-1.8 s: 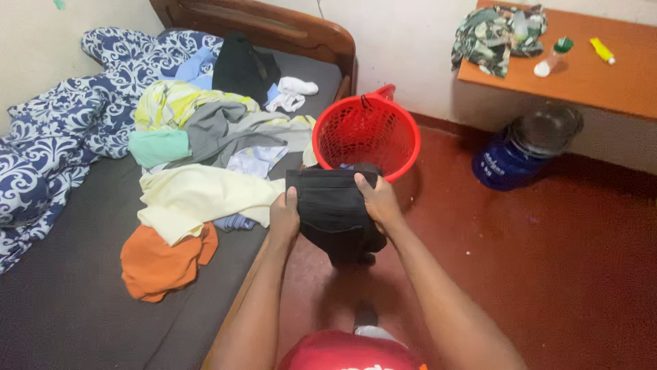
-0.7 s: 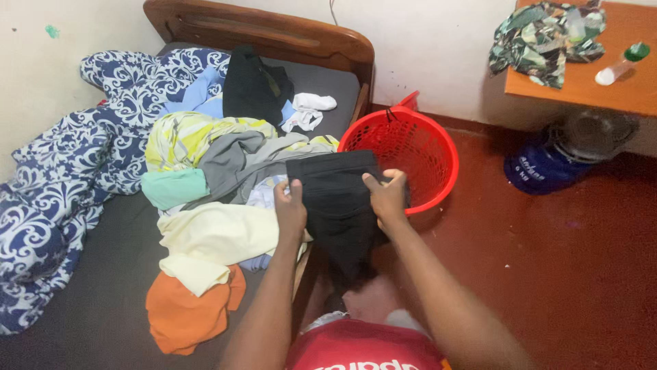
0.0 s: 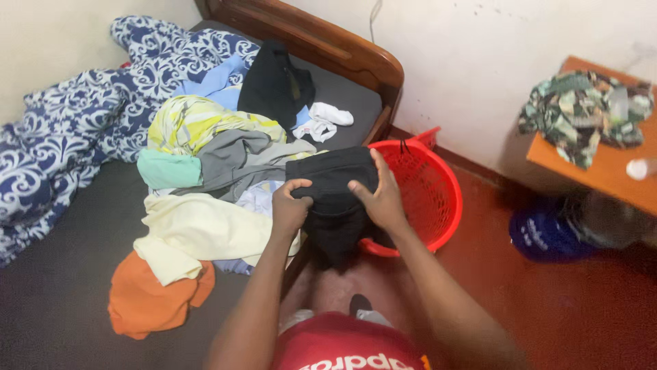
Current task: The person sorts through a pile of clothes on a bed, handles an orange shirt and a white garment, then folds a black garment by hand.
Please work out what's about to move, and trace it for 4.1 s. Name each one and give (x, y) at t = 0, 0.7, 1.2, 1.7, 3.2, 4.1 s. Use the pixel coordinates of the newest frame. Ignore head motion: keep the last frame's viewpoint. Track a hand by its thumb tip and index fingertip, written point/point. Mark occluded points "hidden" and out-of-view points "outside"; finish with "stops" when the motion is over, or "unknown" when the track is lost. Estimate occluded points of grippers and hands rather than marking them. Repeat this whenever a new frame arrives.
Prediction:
black garment: (334, 197) (330, 198) (317, 187) (309, 177) (339, 199) (328, 193)
left hand: (308, 200)/(309, 183) (303, 189)/(300, 162) (294, 173)/(288, 161) (286, 153)/(280, 146) (298, 147)/(296, 158) (294, 160)/(290, 162)
right hand: (356, 181)/(375, 151) (351, 175)/(358, 164) (334, 154)/(348, 144) (330, 140)/(346, 141) (361, 151)/(356, 164) (359, 150)/(354, 157)

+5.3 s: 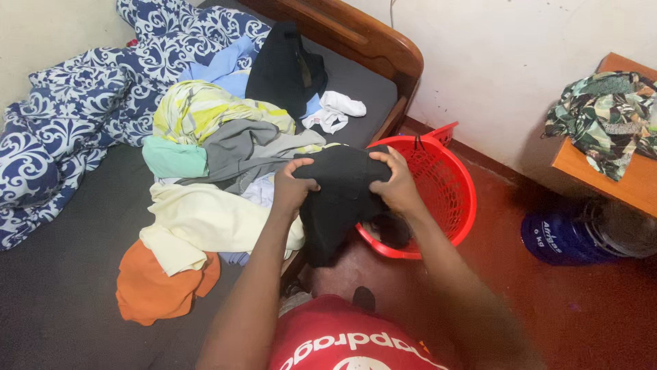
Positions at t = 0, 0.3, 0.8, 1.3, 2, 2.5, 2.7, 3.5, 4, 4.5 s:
black garment: (339, 195) (335, 198) (340, 199) (335, 197) (336, 200) (331, 200) (330, 202) (339, 213) (348, 201) (350, 169)
left hand: (317, 189)/(314, 163) (313, 191)/(314, 165) (318, 197)/(310, 175) (306, 176)/(288, 164) (283, 159)/(283, 169) (277, 161)/(280, 172) (279, 163)/(272, 168) (326, 160)/(324, 177) (329, 172)/(322, 164) (368, 207)/(348, 157)
right hand: (372, 187)/(373, 157) (375, 183)/(374, 157) (371, 184)/(374, 174) (370, 166)/(374, 158) (385, 156)/(383, 167) (344, 180)/(356, 163) (343, 182)/(352, 165) (340, 191)/(349, 171) (359, 164)/(366, 160) (361, 161)/(360, 165)

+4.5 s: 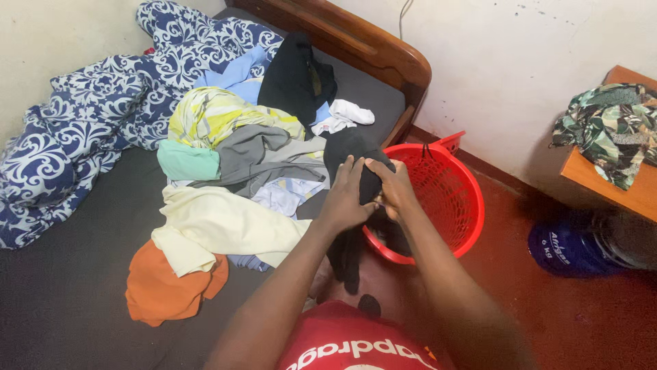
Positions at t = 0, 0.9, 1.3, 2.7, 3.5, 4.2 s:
black garment: (359, 170) (359, 180) (355, 180) (360, 176) (356, 197) (366, 210)
left hand: (377, 207)/(358, 157) (343, 194)/(337, 164) (329, 200)/(336, 184) (345, 200)/(337, 164) (327, 201)/(316, 176) (315, 203)/(315, 200)
right hand: (371, 162)/(369, 166) (371, 174)/(366, 165) (378, 171)/(364, 162) (392, 162)/(386, 160) (385, 189)/(385, 174) (400, 201)/(400, 190)

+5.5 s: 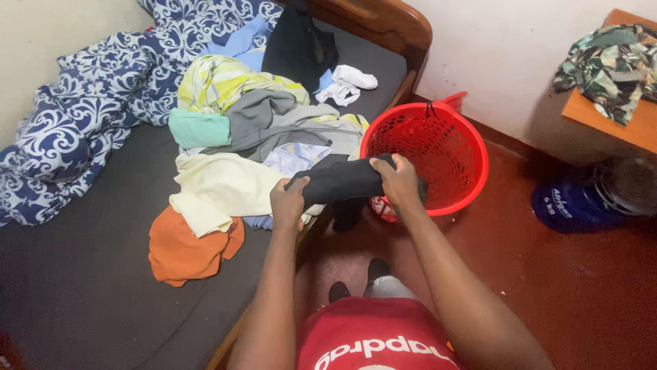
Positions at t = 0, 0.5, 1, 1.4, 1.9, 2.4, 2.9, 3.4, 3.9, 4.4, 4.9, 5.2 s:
black garment: (342, 185) (336, 192) (345, 179) (357, 172) (363, 163) (357, 167) (342, 184) (334, 193) (324, 194) (341, 170) (341, 158) (333, 155)
left hand: (308, 177)/(305, 182) (300, 183)/(293, 180) (312, 180)/(300, 168) (338, 160)/(326, 173) (341, 150)/(335, 157) (326, 151)/(312, 145) (308, 159)/(301, 169) (293, 165)/(283, 173) (282, 161)/(273, 169) (300, 161)/(296, 170) (351, 159)/(323, 144) (338, 175)/(316, 144)
right hand: (374, 161)/(379, 168) (374, 165)/(378, 166) (373, 160)/(375, 155) (382, 136)/(383, 152) (397, 129)/(395, 137) (379, 135)/(386, 147) (356, 158)/(366, 161) (361, 156)/(369, 165) (354, 203)/(350, 175) (350, 178)/(364, 157) (344, 183)/(346, 153) (346, 189)/(333, 161)

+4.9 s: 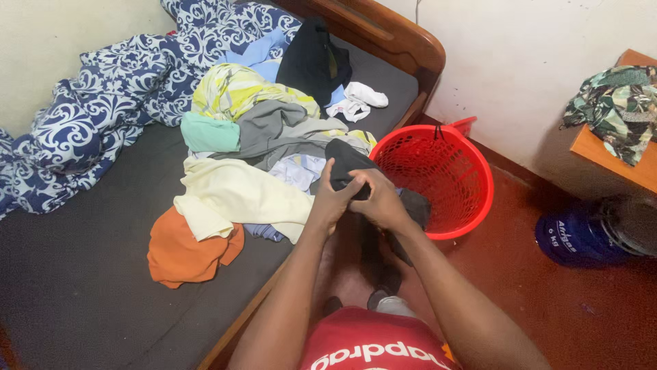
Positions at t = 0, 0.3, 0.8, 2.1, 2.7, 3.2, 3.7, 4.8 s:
black garment: (350, 175) (343, 171) (337, 176) (332, 174) (334, 179) (334, 180) (335, 179) (340, 172)
left hand: (360, 177)/(333, 160) (346, 191)/(327, 159) (329, 185)/(318, 155) (315, 188)/(306, 176) (316, 187)/(310, 177) (319, 187)/(312, 175) (318, 184)/(308, 174) (314, 180)/(312, 177)
right hand: (352, 200)/(356, 171) (353, 206)/(342, 177) (350, 202)/(350, 168) (335, 212)/(349, 195) (347, 201)/(348, 196) (354, 197)/(353, 191) (348, 195)/(357, 195) (351, 174)/(368, 165)

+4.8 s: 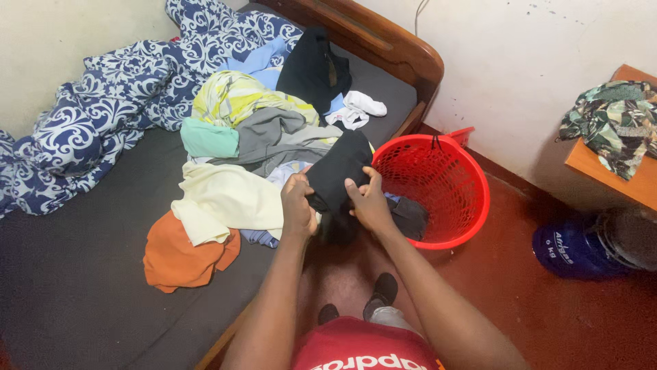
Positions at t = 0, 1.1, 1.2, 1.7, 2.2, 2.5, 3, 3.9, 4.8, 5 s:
black garment: (337, 179) (349, 184) (347, 186) (344, 200) (345, 201) (348, 201) (340, 202) (349, 206) (338, 212) (337, 215)
left hand: (311, 187)/(309, 183) (338, 202)/(323, 201) (338, 194)/(325, 197) (333, 169)/(328, 164) (333, 169)/(328, 162) (330, 165)/(331, 158) (329, 165)/(326, 159) (328, 178)/(331, 167) (315, 175)/(321, 171) (314, 178)/(317, 174)
right hand: (348, 182)/(365, 172) (345, 192)/(371, 174) (344, 195)/(365, 172) (348, 218)/(362, 180) (363, 176)/(361, 178) (366, 160)/(357, 157) (359, 173)/(361, 167) (364, 170)/(365, 168) (357, 190)/(348, 180) (364, 185)/(362, 185)

